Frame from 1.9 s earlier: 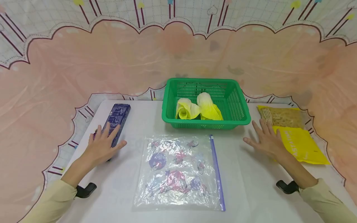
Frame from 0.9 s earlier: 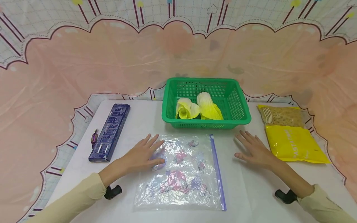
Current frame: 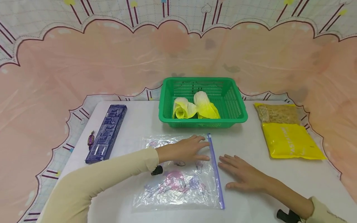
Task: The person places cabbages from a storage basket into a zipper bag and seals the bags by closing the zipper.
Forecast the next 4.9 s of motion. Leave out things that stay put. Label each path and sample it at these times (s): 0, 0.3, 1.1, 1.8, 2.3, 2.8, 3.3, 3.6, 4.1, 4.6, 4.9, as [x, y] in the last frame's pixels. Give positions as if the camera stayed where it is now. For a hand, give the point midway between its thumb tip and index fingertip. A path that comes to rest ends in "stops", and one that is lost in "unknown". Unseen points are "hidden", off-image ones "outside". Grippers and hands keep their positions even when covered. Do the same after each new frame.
clear zipper bag with purple zip: [178, 173] [178, 173] [178, 173] [179, 170] [178, 167] [179, 167] [176, 172] [172, 174] stops
left hand: [206, 152] [212, 154] [211, 160] [206, 157] [201, 152] [201, 154] [192, 150] [185, 152] [178, 148] [172, 149] [176, 154]
right hand: [218, 174] [216, 179] [215, 181] [213, 181] [212, 179] [213, 181] [213, 184] [214, 184] [215, 180] [214, 178] [213, 177]

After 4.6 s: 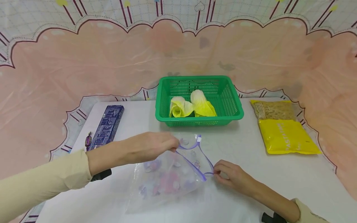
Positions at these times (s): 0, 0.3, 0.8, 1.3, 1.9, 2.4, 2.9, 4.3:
clear zipper bag with purple zip: [168, 173] [168, 171] [167, 170] [166, 169] [164, 165] [162, 163] [161, 164] [156, 167]
left hand: [168, 147] [172, 152] [168, 154] [167, 153] [165, 147] [155, 137] [147, 136] [140, 137]
right hand: [211, 176] [210, 174] [209, 174] [206, 173] [203, 170] [203, 168] [204, 166] [206, 133]

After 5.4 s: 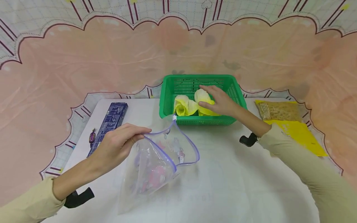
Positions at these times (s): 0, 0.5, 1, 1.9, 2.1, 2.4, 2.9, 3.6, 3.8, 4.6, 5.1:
clear zipper bag with purple zip: [157, 166] [157, 165] [155, 166] [154, 166] [154, 166] [154, 165] [154, 166] [153, 167] [153, 168] [149, 165] [148, 162]
yellow-white napa cabbage: [206, 104] [206, 104] [206, 104] [206, 104] [206, 103] [208, 95] [210, 86] [204, 147] [199, 148] [189, 150] [183, 153]
left hand: [143, 135] [143, 135] [142, 136] [142, 137] [142, 137] [142, 136] [142, 136] [147, 136] [149, 135] [152, 136] [158, 138]
right hand: [195, 96] [194, 91] [190, 91] [193, 97] [193, 97] [200, 81] [204, 69] [183, 136] [175, 140] [162, 138] [156, 148]

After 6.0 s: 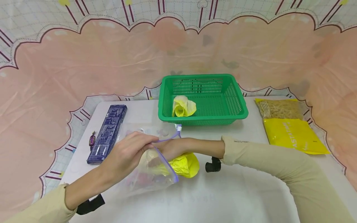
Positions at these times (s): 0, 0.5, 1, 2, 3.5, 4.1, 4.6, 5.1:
clear zipper bag with purple zip: [143, 163] [147, 161] [147, 162] [143, 163] [165, 142] [161, 142] [159, 142] [139, 158]
yellow-white napa cabbage: [170, 162] [173, 161] [173, 157] [168, 155] [167, 142] [162, 142] [157, 142] [137, 152]
left hand: [152, 144] [154, 142] [155, 139] [156, 138] [117, 133] [114, 128] stops
right hand: [142, 153] [151, 154] [205, 149] [189, 162] [184, 112] [188, 112] [188, 114] [181, 87]

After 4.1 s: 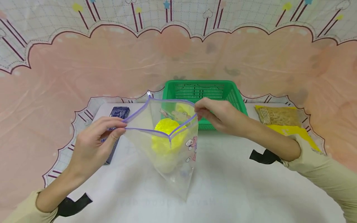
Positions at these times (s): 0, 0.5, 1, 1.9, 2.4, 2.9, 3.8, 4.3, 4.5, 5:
clear zipper bag with purple zip: [167, 143] [164, 143] [145, 158] [150, 159] [151, 160] [152, 161] [153, 163] [155, 165] [155, 166] [153, 168]
yellow-white napa cabbage: [168, 142] [163, 142] [143, 152] [149, 152] [150, 153] [152, 154] [151, 157] [151, 161] [149, 162] [148, 163]
yellow-white napa cabbage with open leaves: [185, 111] [185, 111] [185, 111] [185, 111] [191, 101] [188, 107] [182, 123] [184, 140] [185, 147] [188, 152]
left hand: [122, 128] [121, 126] [122, 126] [124, 129] [126, 129] [130, 130] [141, 131] [151, 131] [153, 131] [157, 132]
right hand: [193, 114] [193, 117] [185, 91] [175, 103] [181, 87] unknown

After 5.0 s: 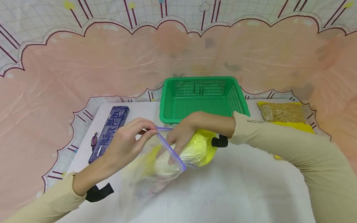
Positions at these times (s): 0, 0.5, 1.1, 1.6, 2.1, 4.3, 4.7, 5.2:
clear zipper bag with purple zip: [148, 170] [147, 170] [135, 165] [146, 157] [138, 161] [150, 159] [167, 158] [160, 150]
yellow-white napa cabbage: [143, 165] [143, 164] [146, 154] [148, 147] hidden [153, 148] [187, 153] [178, 142]
yellow-white napa cabbage with open leaves: [186, 152] [184, 158] [171, 164] [172, 162] [160, 167] [166, 174] [163, 137] [154, 138]
left hand: [152, 133] [153, 136] [141, 129] [143, 132] [144, 131] [134, 128] [129, 128] [121, 132]
right hand: [161, 160] [163, 165] [154, 153] [157, 158] [143, 155] unknown

